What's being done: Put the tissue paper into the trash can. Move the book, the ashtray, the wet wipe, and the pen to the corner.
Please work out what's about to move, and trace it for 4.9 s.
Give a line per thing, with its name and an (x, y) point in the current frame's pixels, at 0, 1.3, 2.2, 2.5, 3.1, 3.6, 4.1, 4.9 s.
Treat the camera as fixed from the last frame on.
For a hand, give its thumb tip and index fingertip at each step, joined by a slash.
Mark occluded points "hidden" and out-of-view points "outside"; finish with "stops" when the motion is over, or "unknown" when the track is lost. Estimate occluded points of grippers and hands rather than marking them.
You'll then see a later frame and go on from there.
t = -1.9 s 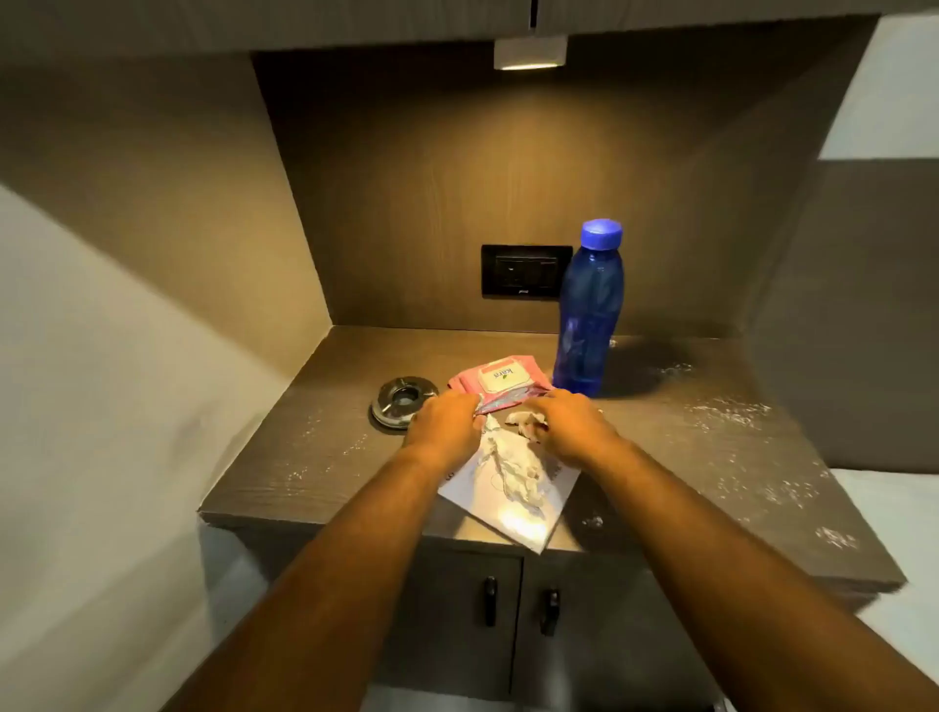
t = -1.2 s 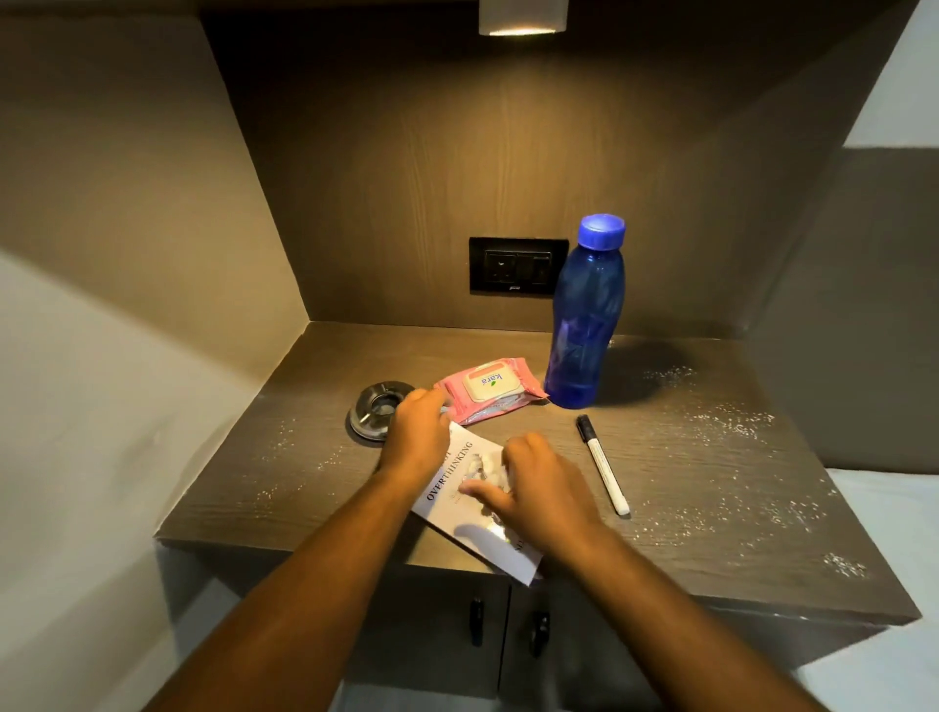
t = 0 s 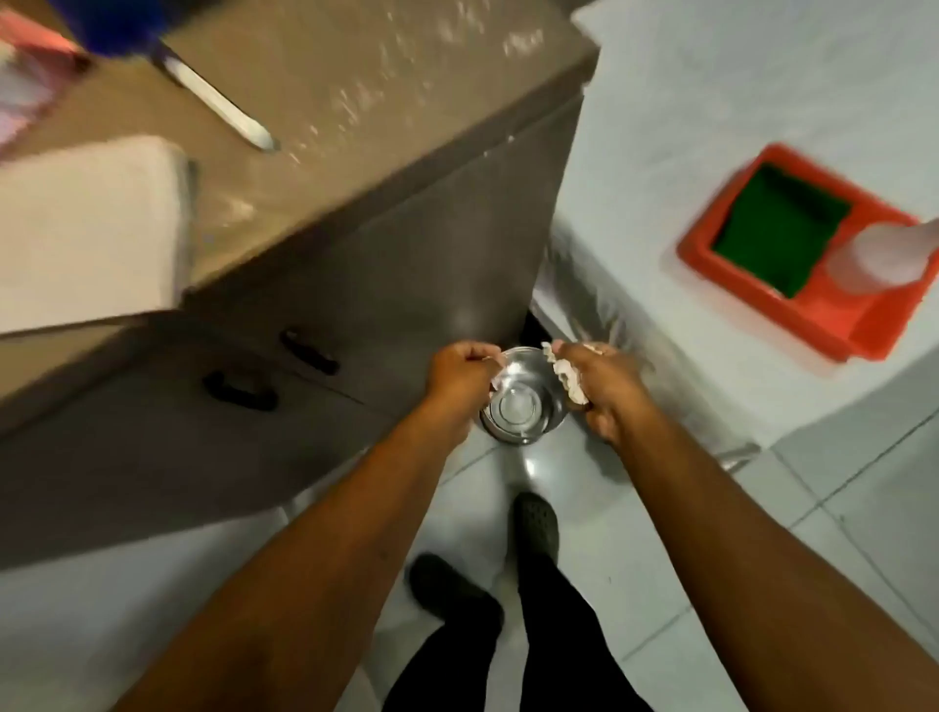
crumpled white tissue paper: (568, 377) (502, 443) hidden hidden hidden hidden hidden hidden
white paperback book: (81, 235) (81, 235) (21, 276) outside outside outside outside outside
left hand: (495, 367)/(502, 360) (435, 399)/(424, 389) (45, 344)/(9, 322) outside outside outside outside outside
right hand: (548, 350)/(554, 354) (485, 313)/(487, 352) (92, 222)/(143, 203) outside/(11, 218) outside outside outside outside

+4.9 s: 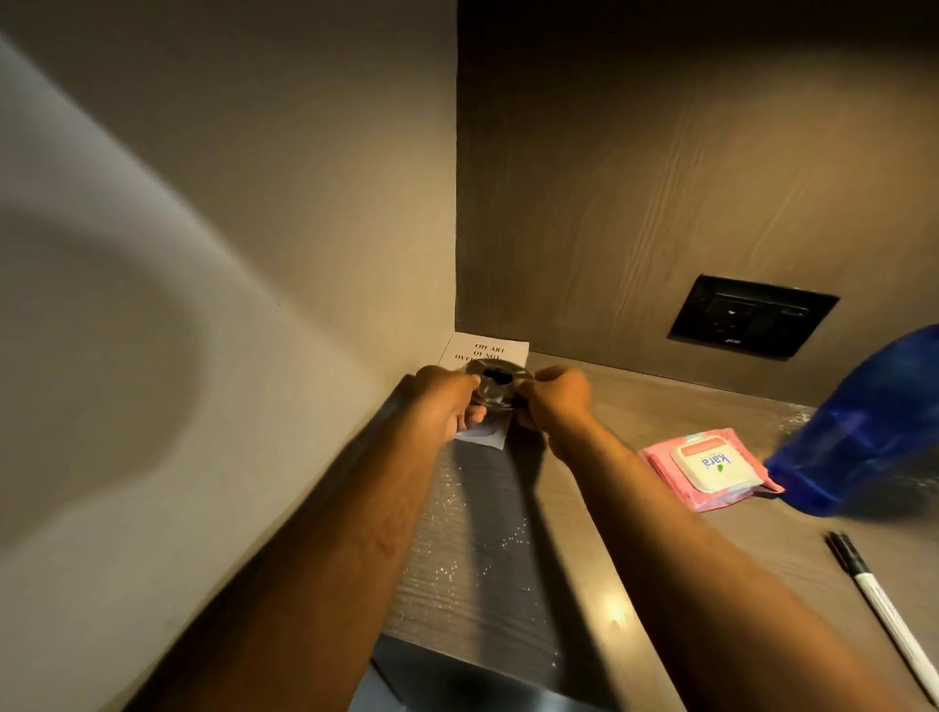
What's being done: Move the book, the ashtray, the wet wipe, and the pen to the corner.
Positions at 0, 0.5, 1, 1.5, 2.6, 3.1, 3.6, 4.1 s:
round steel ashtray: (497, 383) (479, 357) stops
pink wet wipe pack: (712, 468) (712, 468) (692, 467) (571, 402) (465, 395) stops
white marker pen with black cap: (885, 611) (885, 611) (885, 611) (885, 611) (885, 611) (860, 599) (574, 442) (538, 404)
left hand: (473, 384)/(476, 389) (465, 368)/(469, 364) (664, 498)/(666, 493) (546, 414)/(551, 379) (561, 424)/(551, 408) (806, 589)/(763, 542) (592, 476)/(546, 399) (534, 438)/(509, 362)
right hand: (520, 385)/(525, 382) (506, 376)/(502, 369) (719, 447)/(731, 459) (584, 419)/(589, 416) (659, 450)/(660, 444) (858, 602)/(876, 620) (575, 444)/(582, 452) (543, 411)/(540, 417)

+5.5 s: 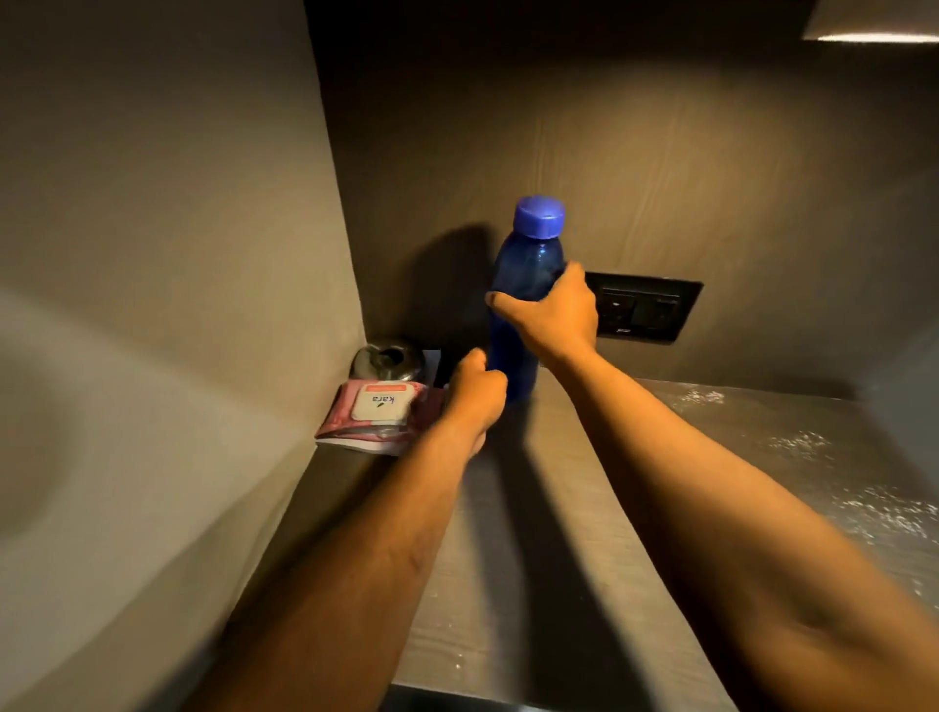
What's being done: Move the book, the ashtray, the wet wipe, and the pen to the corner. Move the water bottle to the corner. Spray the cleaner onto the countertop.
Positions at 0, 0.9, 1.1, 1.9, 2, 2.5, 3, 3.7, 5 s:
blue water bottle: (524, 294) (475, 300) stops
left hand: (495, 383)/(505, 366) (534, 413)/(532, 387) (740, 544)/(734, 504) outside outside outside outside outside outside
right hand: (488, 295)/(545, 277) (599, 385)/(629, 376) (898, 533)/(920, 524) outside outside outside outside outside outside

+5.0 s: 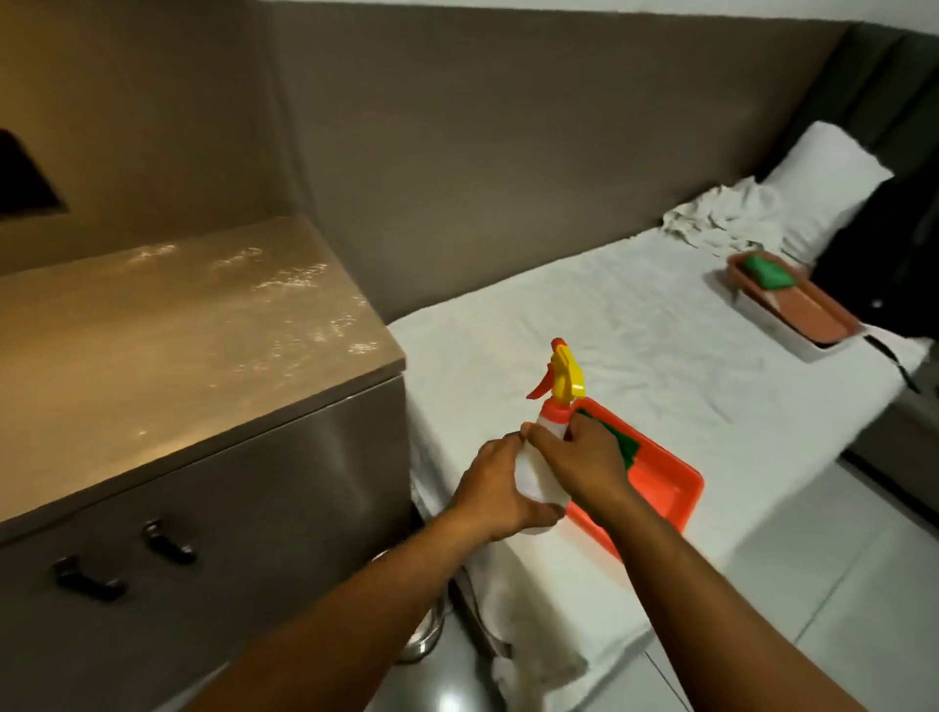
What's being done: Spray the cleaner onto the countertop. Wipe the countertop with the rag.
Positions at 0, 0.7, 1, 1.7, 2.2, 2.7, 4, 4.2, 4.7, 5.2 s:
spray bottle with yellow nozzle: (544, 462) (674, 470) (675, 473) (675, 473) hidden hidden hidden hidden hidden hidden
green rag: (616, 442) (616, 442) (601, 454) (566, 427) (66, 315) (6, 446) (336, 334) (311, 284) (253, 329) (158, 278)
left hand: (571, 511)/(533, 440) (591, 471)/(574, 455) (577, 464)/(569, 457) (536, 419)/(543, 414) outside outside (53, 380)/(6, 361) stops
right hand: (527, 421)/(542, 441) (665, 471)/(675, 468) (610, 483)/(622, 486) (597, 418)/(589, 399) (118, 299)/(96, 267) outside (279, 325)/(312, 290) (267, 272)/(308, 243) (202, 332)/(224, 292) (102, 280)/(152, 244)

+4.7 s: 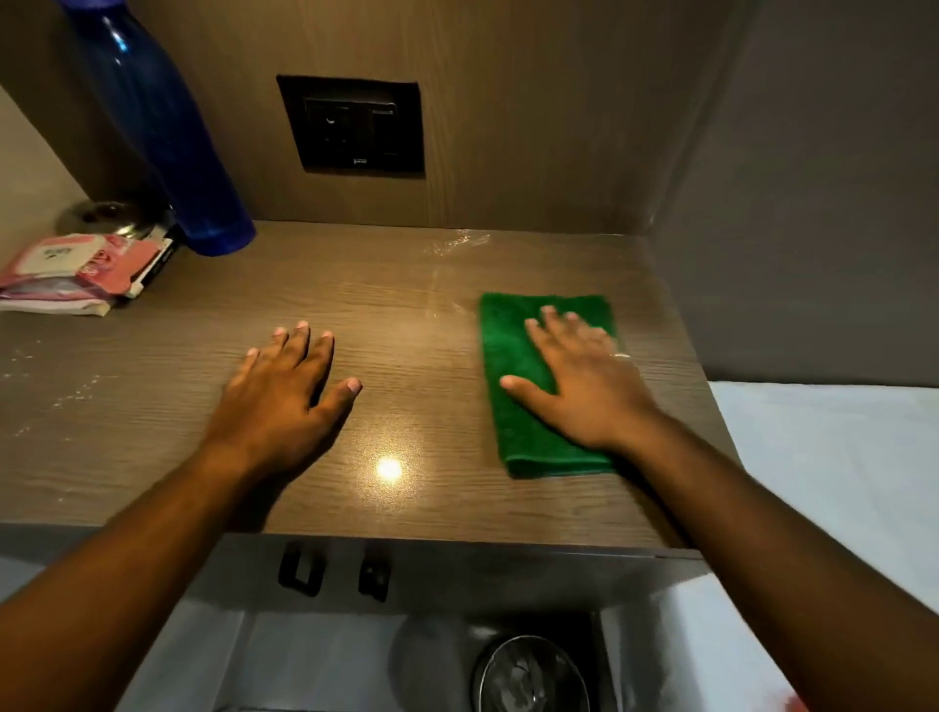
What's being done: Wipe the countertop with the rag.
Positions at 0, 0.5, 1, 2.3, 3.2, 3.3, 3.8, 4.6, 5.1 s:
green rag: (550, 383) (465, 269) (576, 280) (614, 301) (524, 270) (469, 289) (618, 272) (593, 340) (486, 401)
right hand: (504, 378)/(533, 320) (420, 258)/(473, 230) (528, 272)/(557, 237) (568, 286)/(614, 257) (474, 258)/(528, 228) (422, 291)/(452, 247) (587, 252)/(653, 241) (534, 321)/(590, 287) (636, 399)/(639, 404)

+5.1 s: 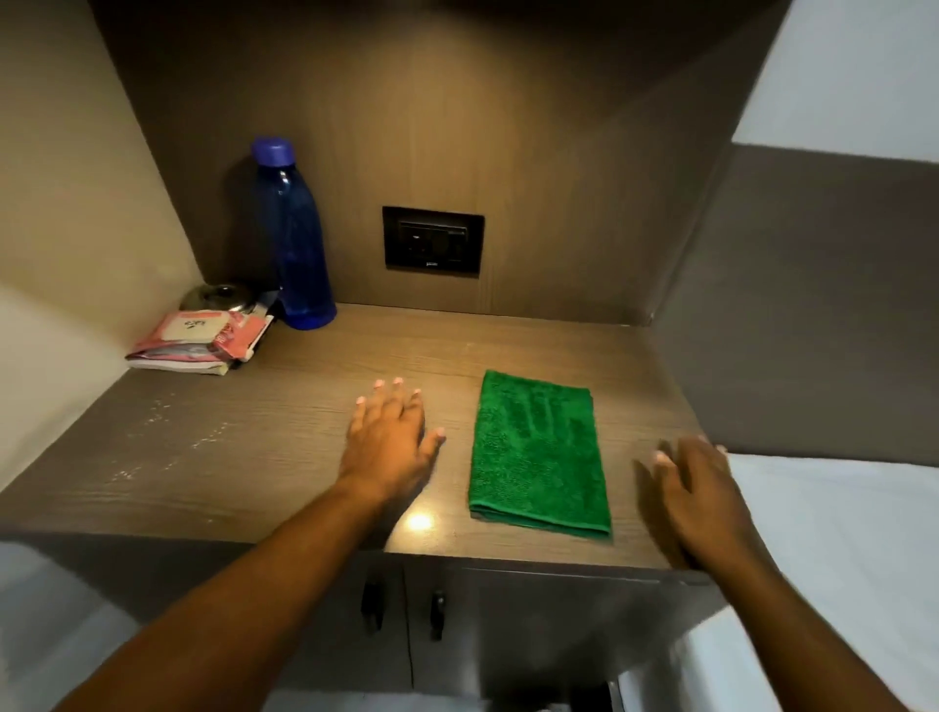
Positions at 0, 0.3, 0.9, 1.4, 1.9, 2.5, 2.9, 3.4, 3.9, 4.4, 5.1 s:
green rag: (538, 452) (413, 467) (127, 501) (195, 465) (139, 448) (85, 501) (300, 480) (341, 390) (525, 389) (446, 353) (559, 395)

